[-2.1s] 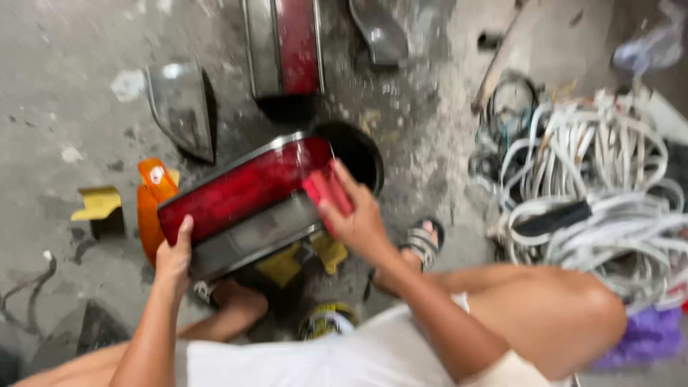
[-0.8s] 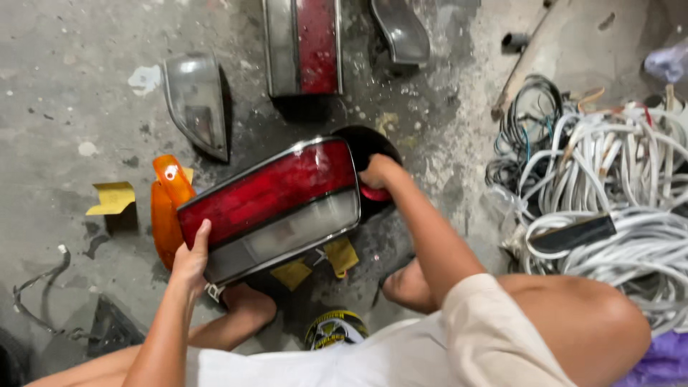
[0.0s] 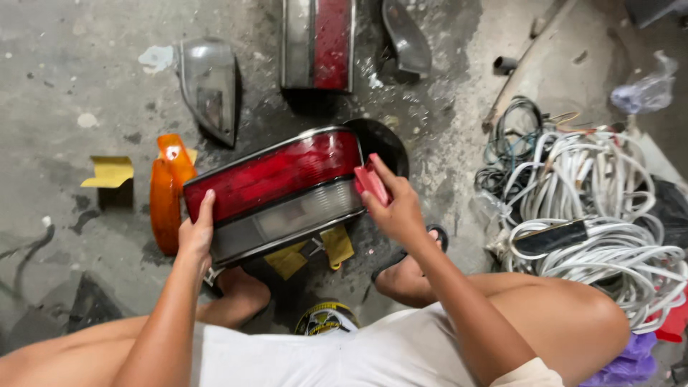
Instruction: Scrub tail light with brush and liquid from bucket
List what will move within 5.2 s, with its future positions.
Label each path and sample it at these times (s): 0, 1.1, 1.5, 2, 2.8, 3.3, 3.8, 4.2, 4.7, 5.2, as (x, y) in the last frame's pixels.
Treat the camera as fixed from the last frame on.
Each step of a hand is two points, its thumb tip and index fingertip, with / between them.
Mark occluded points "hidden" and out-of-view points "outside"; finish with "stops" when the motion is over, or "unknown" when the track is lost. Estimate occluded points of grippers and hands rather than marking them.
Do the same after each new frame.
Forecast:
long red and clear tail light: (275, 196) (274, 193) (275, 196) (271, 198) (266, 199) (262, 202) (271, 194) (273, 194) (269, 189) (267, 194)
red scrub brush: (372, 184) (364, 177) (346, 188) (362, 174) (363, 160) (364, 151) (307, 188) (307, 194) (315, 178) (280, 195)
left hand: (219, 187)/(210, 211) (221, 183)/(211, 208) (218, 185)/(210, 207) (218, 189)/(211, 209) (215, 190)/(213, 207) (214, 187)/(198, 196) (247, 182)/(225, 179) (222, 175)/(222, 176) (213, 178)/(221, 176) (216, 184)/(223, 179)
right hand: (365, 201)/(375, 161) (356, 198)/(364, 166) (335, 215)/(340, 180) (352, 192)/(372, 150) (355, 185)/(357, 186) (390, 174)/(377, 155) (291, 235)/(319, 199) (291, 238)/(326, 198) (300, 215)/(325, 183) (271, 235)/(286, 195)

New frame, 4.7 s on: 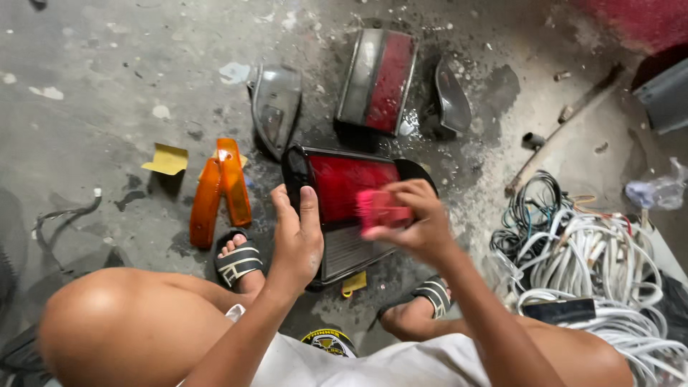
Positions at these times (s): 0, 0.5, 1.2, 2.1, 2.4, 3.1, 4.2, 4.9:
long red and clear tail light: (339, 213) (331, 217) (341, 217) (324, 221) (320, 218) (311, 213) stops
red scrub brush: (383, 212) (355, 220) (386, 211) (368, 213) (376, 210) (394, 217) (381, 195) (407, 201)
left hand: (301, 194)/(296, 193) (295, 199)/(293, 196) (300, 195)/(286, 189) (311, 204)/(280, 194) (294, 214)/(267, 195) (259, 196)/(259, 203) (261, 197)/(256, 205) (263, 193)/(254, 196)
right hand: (365, 241)/(388, 218) (342, 253)/(358, 221) (367, 238)/(382, 219) (352, 245)/(373, 225) (359, 239)/(378, 218) (381, 239)/(397, 228) (365, 216)/(385, 207) (390, 207)/(395, 217)

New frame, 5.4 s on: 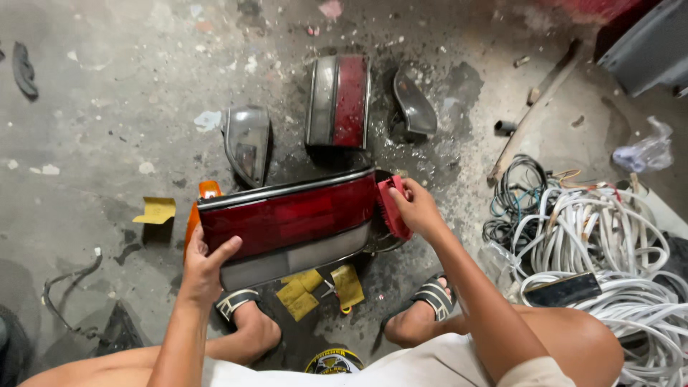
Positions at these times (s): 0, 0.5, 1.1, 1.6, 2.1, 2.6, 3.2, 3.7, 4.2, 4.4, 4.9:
long red and clear tail light: (288, 229) (343, 229) (344, 229) (339, 227) (335, 231) (323, 238) (332, 229) (333, 217) (331, 224) (322, 225) (323, 229)
red scrub brush: (393, 206) (407, 203) (397, 217) (383, 221) (377, 221) (355, 232) (371, 218) (338, 240) (404, 200) (364, 212) (380, 201)
left hand: (244, 243)/(223, 221) (334, 268)/(295, 234) (345, 276)/(309, 230) (350, 273)/(314, 229) (352, 272)/(317, 231) (340, 279)/(309, 235) (341, 276)/(312, 232) (337, 277)/(311, 235) (322, 267)/(278, 222) (321, 264)/(277, 219) (320, 270)/(282, 224)
right hand: (389, 196)/(394, 193) (419, 187)/(413, 183) (384, 220)/(395, 207) (370, 236)/(385, 207) (368, 240)/(383, 209) (351, 264)/(363, 213) (365, 242)/(383, 222) (334, 273)/(346, 225) (390, 197)/(411, 192) (348, 224)/(365, 204) (371, 213)/(394, 218)

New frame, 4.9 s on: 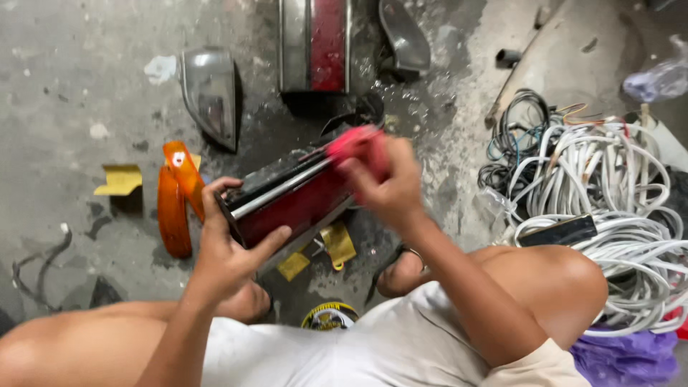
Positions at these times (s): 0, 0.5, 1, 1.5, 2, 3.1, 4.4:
long red and clear tail light: (296, 193) (295, 196) (292, 197) (288, 182) (240, 227) (240, 243) (233, 236)
red scrub brush: (360, 157) (334, 177) (368, 154) (398, 148) (370, 178) (414, 178) (376, 162)
left hand: (295, 240)/(246, 192) (300, 244)/(249, 194) (278, 233)/(239, 192) (259, 227)/(222, 185) (188, 257)/(149, 206) (175, 267)/(149, 211) (178, 262)/(147, 206)
right hand: (350, 172)/(377, 176) (314, 201)/(339, 177) (353, 151)/(349, 145) (387, 138)/(397, 131) (352, 168)/(370, 176) (408, 183)/(416, 167) (370, 176)/(385, 187)

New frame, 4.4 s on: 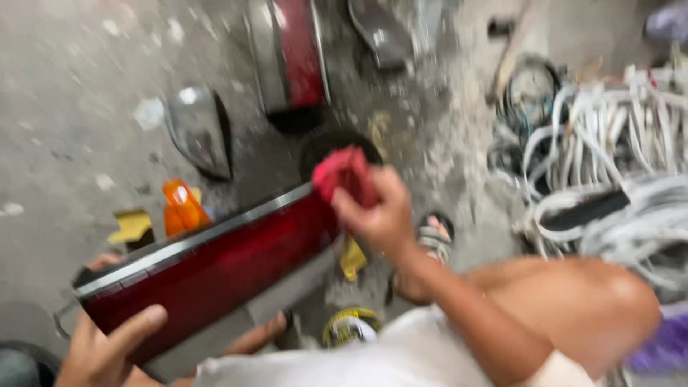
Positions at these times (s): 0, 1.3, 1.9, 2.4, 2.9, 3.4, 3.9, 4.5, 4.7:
long red and clear tail light: (215, 282) (215, 273) (216, 272) (217, 268) (223, 259) (215, 244) (240, 282) (252, 280) (219, 269)
red scrub brush: (345, 183) (363, 178) (372, 175) (363, 184) (352, 165) (344, 178) (385, 156) (372, 167) (362, 178)
left hand: (159, 320)/(124, 269) (147, 310)/(118, 262) (149, 313)/(121, 263) (141, 307)/(122, 254) (128, 322)/(133, 292) (131, 288)/(130, 248) (151, 314)/(163, 268) (182, 350)/(168, 288) (237, 372)/(231, 350)
right hand: (341, 199)/(360, 207) (357, 186)/(359, 161) (360, 177)/(367, 168) (364, 174)/(360, 171) (344, 162)/(361, 174) (340, 171)/(354, 185) (386, 142)/(380, 152) (376, 153)/(367, 170) (361, 148)/(354, 173)

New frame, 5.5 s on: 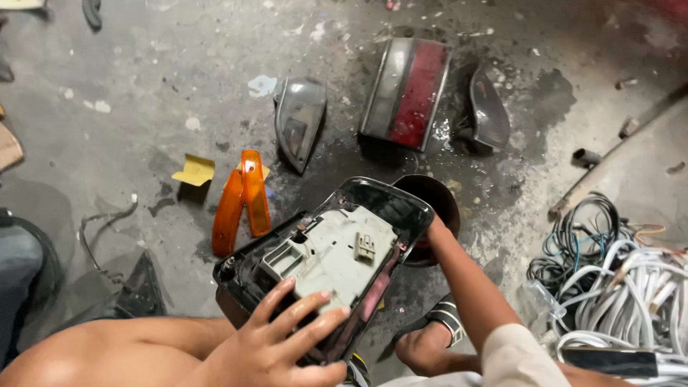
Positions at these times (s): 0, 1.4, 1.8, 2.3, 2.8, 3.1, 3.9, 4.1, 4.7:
long red and clear tail light: (323, 267) (324, 257) (322, 255) (327, 254) (334, 210) (315, 202) (320, 172) (315, 175) (318, 178)
red scrub brush: (423, 243) (432, 224) (471, 204) (431, 195) (424, 208) (411, 205) (407, 236) (414, 213) (395, 210)
left hand: (345, 375)/(342, 369) (316, 359)/(360, 343) (294, 346)/(352, 336) (350, 368)/(351, 371) (233, 269)/(251, 197) (273, 206)/(230, 182) (294, 158)/(268, 115) (295, 161)/(271, 115) (299, 173)/(270, 111)
right hand: (396, 213)/(394, 210) (423, 230)/(446, 230) (454, 206)/(475, 205) (427, 206)/(439, 199) (417, 216)/(430, 213) (409, 224)/(421, 213) (399, 216)/(411, 218) (414, 221)/(420, 229) (388, 217)/(398, 212)

